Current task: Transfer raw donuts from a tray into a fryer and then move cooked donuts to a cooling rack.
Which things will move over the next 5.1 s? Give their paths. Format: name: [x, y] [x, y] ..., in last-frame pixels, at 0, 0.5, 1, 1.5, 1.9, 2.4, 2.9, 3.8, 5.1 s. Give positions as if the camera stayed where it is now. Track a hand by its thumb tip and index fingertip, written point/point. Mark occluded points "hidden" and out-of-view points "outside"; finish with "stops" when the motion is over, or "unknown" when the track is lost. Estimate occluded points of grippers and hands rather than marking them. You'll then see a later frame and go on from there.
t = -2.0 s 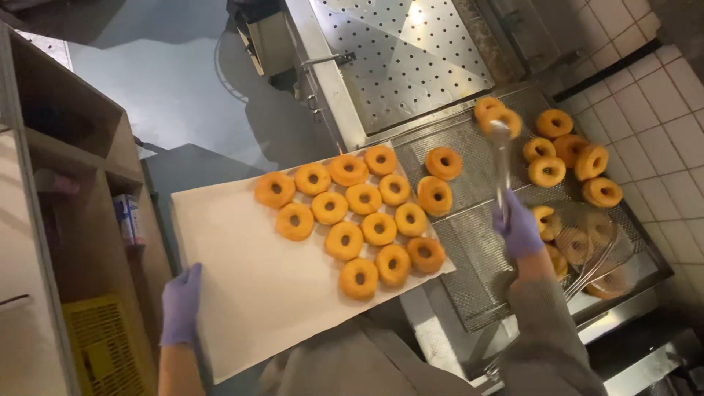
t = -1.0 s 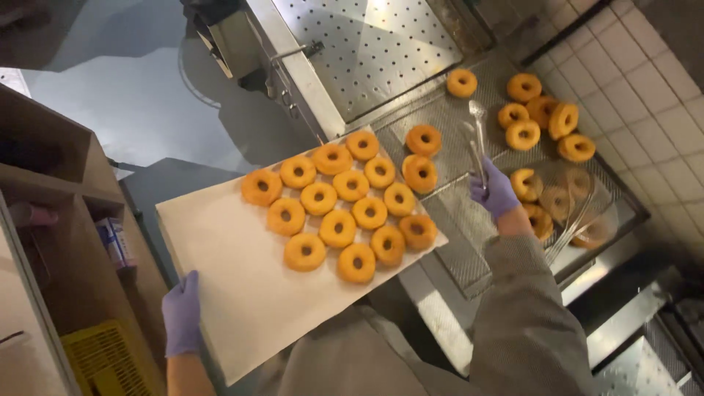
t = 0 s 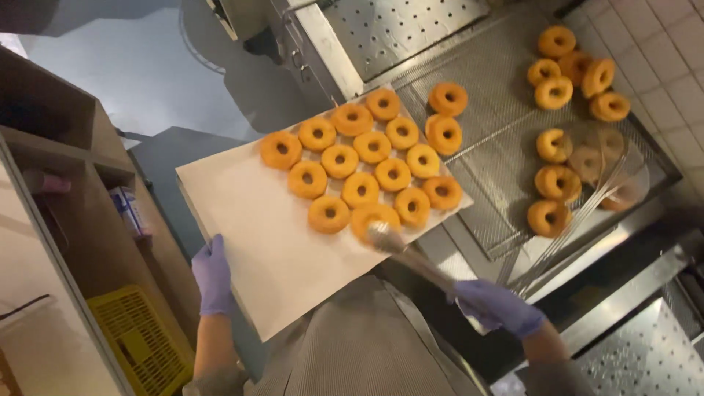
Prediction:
paper-lined tray: [317, 209] [311, 214] [307, 221] [326, 213] [320, 212] [315, 207] [297, 209] [315, 201] [298, 209]
metal tongs: [418, 262] [470, 254] [536, 130] [468, 152] [283, 216] [336, 172] [524, 164] [306, 234] [521, 91]
golden ring donut: [374, 222] [346, 247] stops
golden ring donut: [553, 92] [553, 92] [547, 99] [440, 99] [229, 184] [241, 150] stops
golden ring donut: [553, 145] [553, 145] [553, 145] [553, 145] [553, 145] [553, 145] [541, 132] [256, 201] [272, 168]
golden ring donut: [543, 73] [543, 73] [543, 73] [543, 73] [543, 73] [543, 73] [543, 73] [543, 73] [526, 54]
left hand: [219, 234]/[226, 246] [218, 239]/[224, 256] [218, 246]/[219, 251] [226, 246]/[228, 248] [220, 241]/[227, 248] [222, 237]/[222, 239] [209, 238]/[213, 244] [218, 229]/[225, 240] [203, 240]/[203, 246]
right hand: [464, 276]/[457, 293] [498, 285]/[488, 297] [536, 138]/[517, 147] [484, 184]/[472, 195] [308, 226]/[306, 245] [372, 202]/[365, 197] [520, 173]/[503, 180] [341, 248]/[336, 265] [521, 105]/[511, 115]

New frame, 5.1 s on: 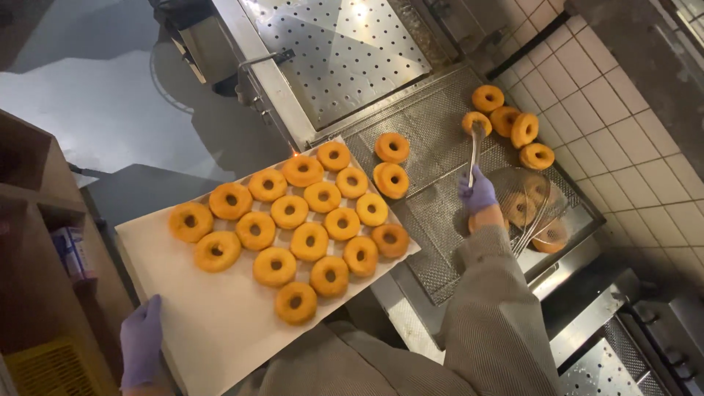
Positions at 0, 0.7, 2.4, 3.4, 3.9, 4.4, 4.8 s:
paper-lined tray: [262, 264] [283, 251] [261, 225] [260, 231] stops
metal tongs: [474, 156] [273, 334] [444, 273] stops
wire skimmer: [530, 222] [530, 222] [558, 219] [568, 218] [611, 189] [552, 202] [564, 200]
golden ring donut: [476, 124] [239, 286] [243, 263] stops
golden ring donut: [537, 156] [537, 156] [537, 156] [537, 156] [537, 156] [517, 173] [492, 177]
golden ring donut: [537, 188] [537, 188] [527, 181] [458, 149] stops
darker brown donut: [548, 234] [548, 234] [543, 221] [473, 209] stops
left hand: [157, 300]/[158, 305] [180, 283]/[184, 286] [165, 278]/[168, 280] [161, 293]/[165, 298] unknown
right hand: [475, 168]/[466, 176] [318, 343]/[326, 365] [528, 312]/[539, 306] [525, 291]/[522, 292] [558, 278]/[566, 270] [559, 304]/[569, 293] [532, 276]/[530, 273]

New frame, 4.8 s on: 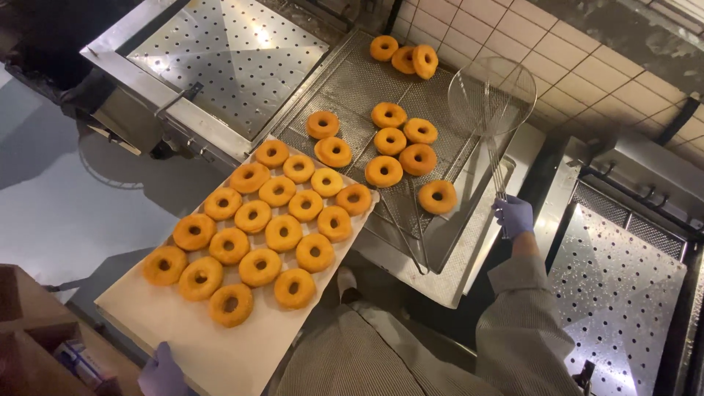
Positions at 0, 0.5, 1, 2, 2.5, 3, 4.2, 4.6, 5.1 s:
paper-lined tray: [240, 273] [235, 274] [239, 270] [234, 279] [254, 268] [258, 269] [235, 294] [250, 288] [261, 278]
metal tongs: [409, 231] [409, 231] [406, 221] [432, 156] [341, 232] [294, 329] [391, 182] [415, 171] [175, 345]
wire skimmer: [492, 121] [423, 124] stops
golden ring donut: [420, 131] [420, 131] [420, 131] [405, 133] [289, 220] [251, 340] [255, 346] stops
golden ring donut: [389, 141] [389, 141] [389, 141] [389, 141] [389, 141] [389, 141] [405, 152] [425, 141] [106, 333]
left hand: [165, 341]/[171, 352] [161, 347]/[171, 355] [162, 343]/[169, 349] [148, 355]/[152, 359] [159, 348]/[164, 349] [162, 344]/[171, 354] [151, 368]/[163, 372] [161, 361]/[168, 367] [171, 362]/[173, 351]
right hand: [495, 199]/[493, 197] [487, 205]/[472, 201] [407, 246]/[426, 241] [436, 172]/[455, 162] [392, 245]/[388, 222] [357, 330]/[346, 296] [398, 182]/[387, 190] [421, 174]/[414, 183] [243, 326]/[240, 343]

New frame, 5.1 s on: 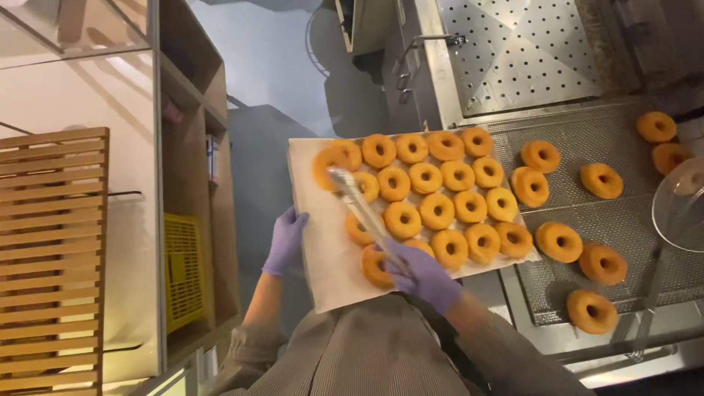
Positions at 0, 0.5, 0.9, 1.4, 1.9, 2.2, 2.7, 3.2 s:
paper-lined tray: [405, 215] [392, 207] [379, 203] [382, 206] [399, 215] [398, 212] [401, 220] [405, 216]
metal tongs: [368, 218] [461, 169] [524, 163] [536, 167] [435, 232] [446, 224] [414, 178] [400, 218]
golden ring donut: [330, 167] [307, 155] stops
golden ring donut: [540, 156] [540, 156] [536, 132] [547, 133] [400, 178] [388, 151] [373, 160] [351, 191]
right hand: [392, 243]/[377, 252] [469, 196]/[453, 199] [522, 172]/[503, 178] [532, 182]/[519, 185] [456, 266]/[445, 277] [466, 263]/[458, 273] [437, 205]/[436, 208] [436, 239]/[433, 249]

